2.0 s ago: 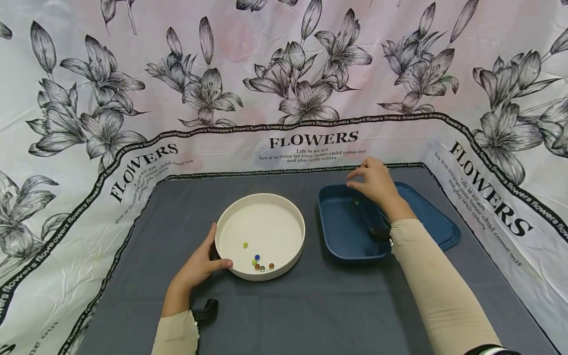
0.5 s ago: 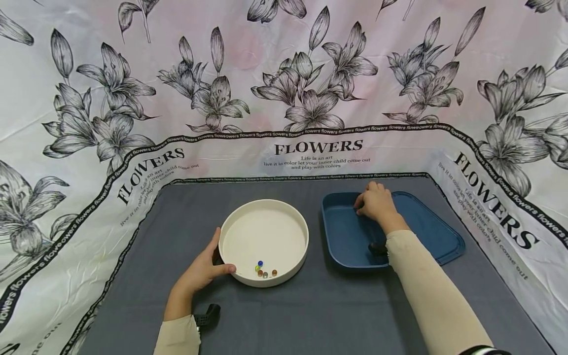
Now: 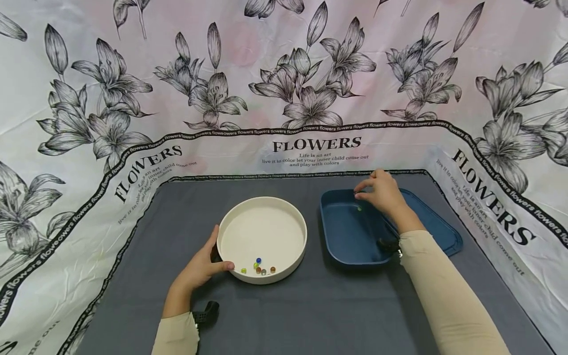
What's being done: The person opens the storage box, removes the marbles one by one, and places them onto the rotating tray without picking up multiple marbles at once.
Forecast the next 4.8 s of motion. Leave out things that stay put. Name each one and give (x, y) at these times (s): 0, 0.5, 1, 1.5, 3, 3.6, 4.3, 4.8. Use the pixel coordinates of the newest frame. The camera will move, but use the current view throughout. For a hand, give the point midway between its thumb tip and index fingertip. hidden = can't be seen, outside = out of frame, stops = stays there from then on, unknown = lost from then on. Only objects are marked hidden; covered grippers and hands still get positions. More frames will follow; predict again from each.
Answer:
brownish glass marble: hidden hidden (323, 201) (307, 202) (248, 211) (238, 221) (237, 241) (237, 241)
right hand: (359, 195) (344, 191) (327, 198) (309, 198) (262, 208) (252, 220) (280, 192) (329, 184)

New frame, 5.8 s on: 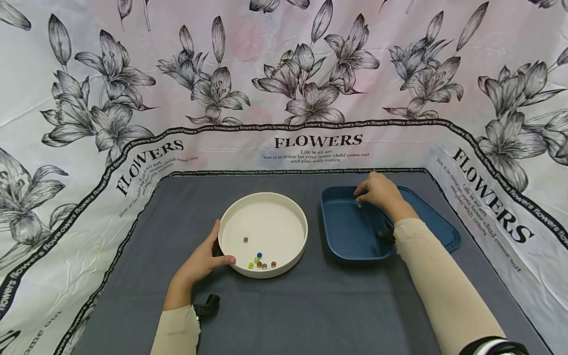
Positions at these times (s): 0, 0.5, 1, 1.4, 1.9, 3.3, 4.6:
green glass marble: (359, 205) (359, 205) (357, 200) (355, 196) (345, 186) (289, 190) (258, 225)
right hand: (359, 198) (361, 202) (362, 204) (358, 195) (348, 185) (291, 190) (261, 217)

